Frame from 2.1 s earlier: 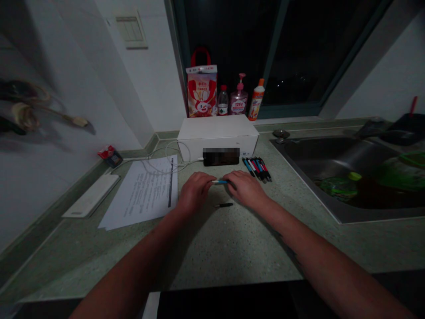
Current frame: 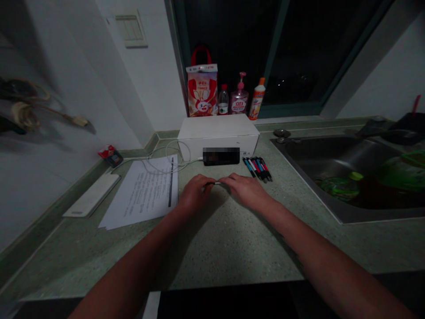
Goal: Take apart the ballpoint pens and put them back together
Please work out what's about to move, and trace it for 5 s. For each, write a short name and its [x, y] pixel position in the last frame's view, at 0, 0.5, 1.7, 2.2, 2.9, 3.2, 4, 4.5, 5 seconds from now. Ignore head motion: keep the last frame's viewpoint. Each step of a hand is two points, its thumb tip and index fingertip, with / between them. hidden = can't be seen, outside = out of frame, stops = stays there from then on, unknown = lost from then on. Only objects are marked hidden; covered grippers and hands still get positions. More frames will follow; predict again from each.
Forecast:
blue ballpoint pen: [223, 183] [222, 185] [222, 188] [222, 185] [223, 183] [221, 183] [220, 180] [223, 174] [237, 178]
black pen grip section: [209, 184] [208, 185] [210, 188] [209, 186] [210, 183] [208, 183] [205, 179] [207, 177] [234, 194]
left hand: [211, 186]/[215, 184] [213, 188]/[215, 186] [213, 191]/[218, 189] [214, 187]/[215, 185] [212, 183]/[211, 184] [212, 183]/[211, 184] [208, 179]/[207, 179] [209, 181]/[207, 179] [219, 188]/[218, 191]
right hand: [230, 186]/[219, 182] [223, 187]/[218, 186] [221, 189]/[220, 192] [221, 187]/[220, 188] [223, 184]/[223, 184] [223, 184]/[222, 185] [225, 182]/[224, 185] [229, 172]/[230, 171] [235, 165]/[238, 162]

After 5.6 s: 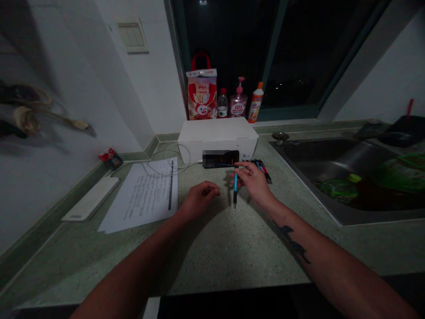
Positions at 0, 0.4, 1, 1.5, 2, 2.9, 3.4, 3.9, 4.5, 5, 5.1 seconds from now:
blue ballpoint pen: [236, 182] [230, 185] [264, 162] hidden hidden hidden hidden hidden hidden hidden hidden
bunch of colored ballpoint pens: [260, 168] [260, 168] [260, 168] [256, 169] [265, 169] [202, 193] [195, 186] [207, 184] [205, 182] [164, 180] [160, 182]
left hand: [218, 191]/[218, 193] [226, 204]/[231, 201] [224, 203]/[228, 196] [225, 204]/[229, 198] [225, 205]/[229, 199] [226, 194]/[223, 183] [214, 185]/[209, 184] [216, 188]/[212, 186] [214, 185]/[212, 183] [166, 186]/[162, 182] [163, 190]/[157, 186]
right hand: [235, 168]/[235, 164] [228, 175]/[229, 168] [265, 164]/[264, 160] [254, 172]/[260, 164] [271, 174]/[273, 171] [210, 201]/[205, 186] [208, 207]/[206, 177] [215, 205]/[211, 174] [218, 204]/[211, 174] [219, 200]/[211, 174] [219, 200]/[210, 175]

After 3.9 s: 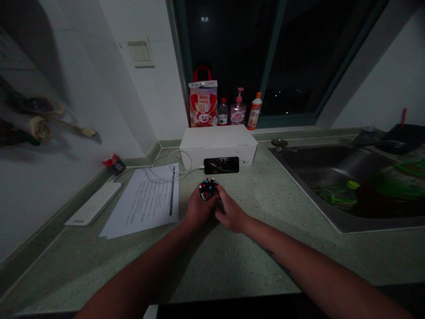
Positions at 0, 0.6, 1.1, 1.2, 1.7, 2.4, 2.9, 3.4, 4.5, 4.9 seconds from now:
bunch of colored ballpoint pens: [209, 190] [207, 188] [166, 185] [163, 188] [163, 189] [159, 201] stops
white ballpoint pen: hidden hidden hidden hidden [169, 190] [196, 179] [221, 191] [221, 190] [225, 193] [225, 193]
left hand: [217, 194]/[213, 191] [215, 191]/[213, 188] [168, 191]/[164, 188] [164, 195]/[159, 191] [166, 195]/[156, 190] [183, 183]/[184, 182] [211, 194]/[214, 192] [210, 192]/[212, 198] [214, 192]/[213, 200] [214, 192]/[213, 201]
right hand: [216, 211]/[212, 180] [219, 209]/[212, 179] [220, 206]/[212, 180] [220, 206]/[211, 180] [220, 206]/[211, 182] [217, 195]/[214, 181] [225, 185]/[226, 189] [225, 191]/[223, 189] [223, 195]/[219, 193] [223, 195]/[220, 193]

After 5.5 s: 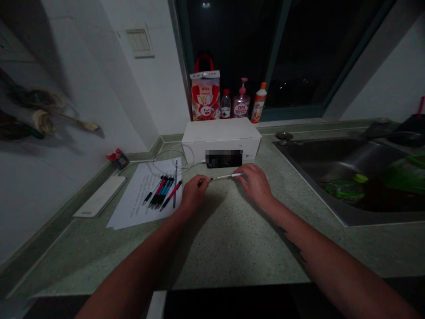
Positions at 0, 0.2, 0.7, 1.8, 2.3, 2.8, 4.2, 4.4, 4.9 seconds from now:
white ballpoint pen: [237, 175] [239, 172] [248, 169] [225, 186] [225, 183] [225, 180] [229, 186] stops
black pen grip section: [204, 182] [203, 182] [221, 195] [223, 207] [223, 207] [223, 207] [223, 207] [223, 207] [222, 202]
thin pen ink refill: [224, 177] [224, 176] [240, 189] [236, 209] [236, 209] [236, 209] [236, 209] [236, 209] [233, 205]
left hand: [208, 180]/[209, 183] [208, 179]/[207, 180] [227, 196]/[226, 194] [220, 185]/[218, 188] [220, 188]/[219, 186] [213, 184]/[213, 180] [214, 190]/[216, 188] [216, 193]/[218, 192] [222, 203]/[224, 204]
right hand: [238, 176]/[234, 176] [240, 172]/[236, 171] [246, 161]/[241, 162] [224, 189]/[219, 187] [227, 182]/[226, 178] [230, 183]/[228, 181] [233, 186]/[229, 182] [233, 187]/[229, 184] [228, 185]/[225, 187]

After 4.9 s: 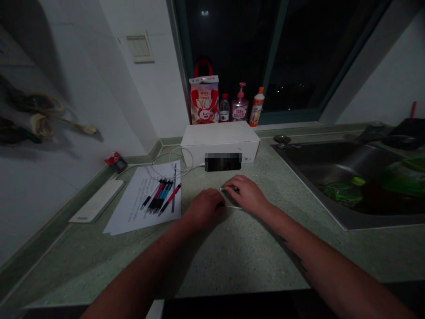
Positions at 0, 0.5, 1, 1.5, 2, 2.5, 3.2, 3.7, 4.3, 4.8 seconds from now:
black pen grip section: [221, 206] [206, 190] [204, 188] [204, 190] [216, 194] [221, 187] [222, 190] [223, 188] [224, 189] [224, 206]
thin pen ink refill: [232, 208] [219, 190] [220, 190] [220, 198] stops
left hand: [222, 206]/[223, 207] [208, 193]/[212, 189] [207, 189]/[208, 190] [206, 191]/[207, 189] [221, 197]/[222, 188] [215, 191]/[217, 192] [216, 190]/[217, 193] [218, 192]/[219, 193] [216, 188]/[217, 191] [196, 190]/[201, 191]
right hand: [227, 188]/[225, 189] [228, 188]/[227, 190] [231, 188]/[229, 191] [229, 196]/[227, 196] [224, 195]/[220, 195] [227, 185]/[227, 191] [224, 189]/[224, 194] [222, 191]/[220, 192] [223, 190]/[220, 192] [222, 211]/[218, 207]

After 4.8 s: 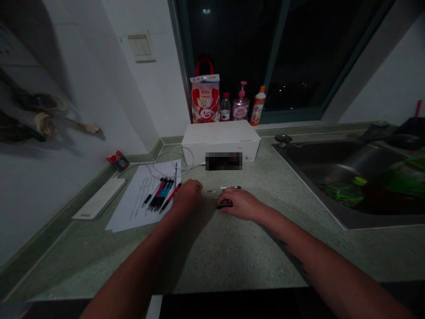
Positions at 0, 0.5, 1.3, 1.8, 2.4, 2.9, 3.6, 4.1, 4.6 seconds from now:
black pen grip section: [224, 205] [225, 205] [225, 189] [225, 188] [224, 188] [224, 188] [223, 188] [224, 192] [227, 206]
left hand: [197, 188]/[201, 189] [200, 192]/[202, 189] [217, 190]/[218, 189] [218, 191]/[218, 190] [219, 191]/[218, 190] [218, 189]/[216, 188] [217, 189]/[217, 188] [218, 195]/[219, 195] [209, 192]/[211, 192]
right hand: [222, 210]/[218, 206] [221, 208]/[222, 206] [225, 192]/[225, 190] [224, 190]/[223, 190] [224, 189]/[223, 192] [224, 189]/[223, 188] [224, 189]/[224, 190] [225, 188]/[227, 193] [232, 197]/[231, 200]

